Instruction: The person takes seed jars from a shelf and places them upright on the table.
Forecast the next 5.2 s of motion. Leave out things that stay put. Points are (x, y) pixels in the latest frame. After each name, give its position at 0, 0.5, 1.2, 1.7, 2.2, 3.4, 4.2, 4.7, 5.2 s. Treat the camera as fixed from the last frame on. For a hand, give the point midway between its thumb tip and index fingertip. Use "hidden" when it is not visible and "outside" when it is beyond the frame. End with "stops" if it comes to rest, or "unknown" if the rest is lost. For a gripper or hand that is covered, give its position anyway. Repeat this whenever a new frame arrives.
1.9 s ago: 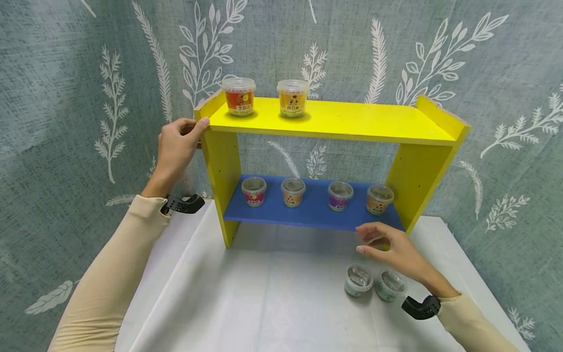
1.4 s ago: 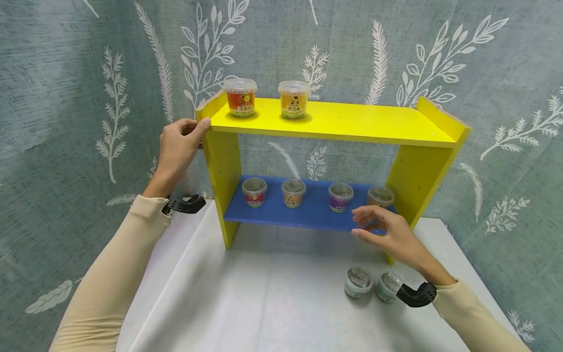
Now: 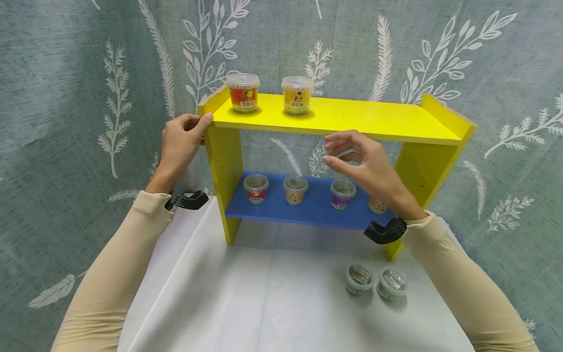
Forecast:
seed jar with yellow label: (297, 95) (297, 95) (297, 95) (297, 95) (296, 95) (296, 96) (303, 96) (310, 101) (315, 108)
right hand: (318, 152) (310, 129) (304, 98) (302, 85) (296, 83) (291, 83) (295, 84) (304, 87) (309, 95)

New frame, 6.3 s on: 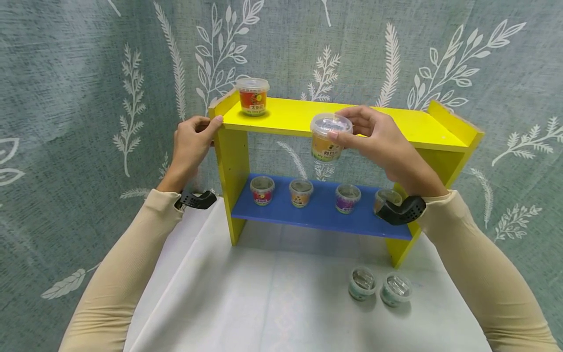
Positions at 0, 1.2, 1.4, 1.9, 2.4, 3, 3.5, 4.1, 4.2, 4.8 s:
seed jar with yellow label: (329, 137) (334, 181) (335, 189) (334, 207) (333, 223) (329, 240) (330, 249) (333, 256) (333, 257) (330, 263)
right hand: (325, 127) (329, 173) (329, 180) (330, 201) (327, 215) (323, 235) (324, 243) (325, 250) (325, 252) (323, 256)

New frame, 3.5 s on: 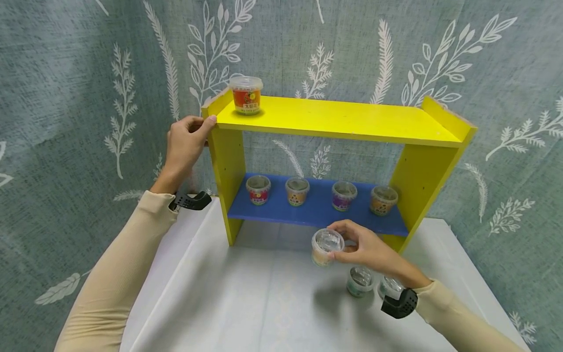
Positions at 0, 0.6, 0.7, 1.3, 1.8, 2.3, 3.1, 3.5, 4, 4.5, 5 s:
seed jar with yellow label: (326, 247) (330, 254) (330, 255) (327, 261) (326, 263) (326, 265) (327, 268) stops
right hand: (321, 242) (322, 248) (322, 250) (320, 254) (318, 257) (316, 260) (316, 264) (318, 263) (321, 256) (324, 240) (319, 226)

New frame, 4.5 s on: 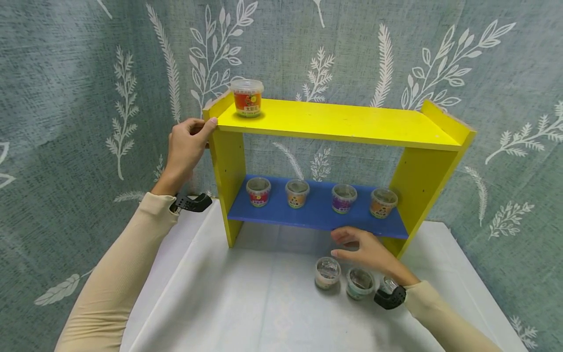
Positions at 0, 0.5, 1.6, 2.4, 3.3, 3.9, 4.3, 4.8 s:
right hand: (324, 243) (319, 228) (296, 175) (275, 139) (256, 107) (254, 91) (249, 91) (244, 87)

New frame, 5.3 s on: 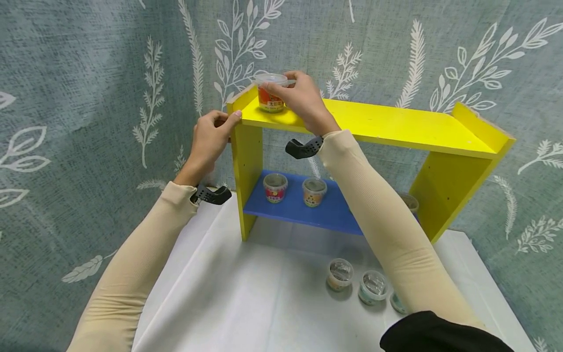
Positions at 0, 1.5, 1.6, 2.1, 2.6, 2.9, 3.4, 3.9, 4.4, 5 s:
seed jar with red label: (272, 93) (279, 95) (281, 96) (286, 107) (292, 123) (298, 134) (307, 151) (310, 170) (310, 186) (313, 201)
right hand: (267, 80) (274, 84) (275, 85) (280, 95) (287, 112) (294, 122) (302, 142) (306, 159) (306, 178) (308, 194)

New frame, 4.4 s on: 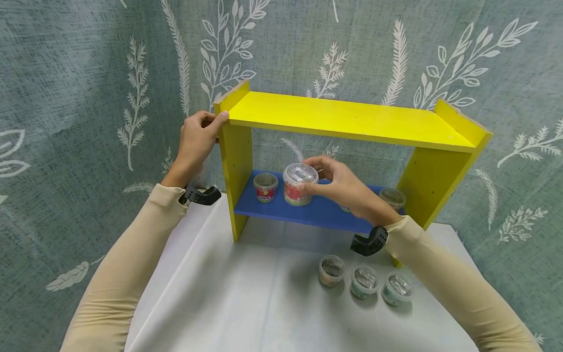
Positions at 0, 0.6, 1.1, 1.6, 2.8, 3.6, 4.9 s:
seed jar with red label: (299, 184) (302, 199) (305, 210) (305, 219) (305, 240) (308, 254) (302, 260)
right hand: (294, 176) (297, 192) (300, 204) (299, 213) (299, 235) (300, 246) (294, 256)

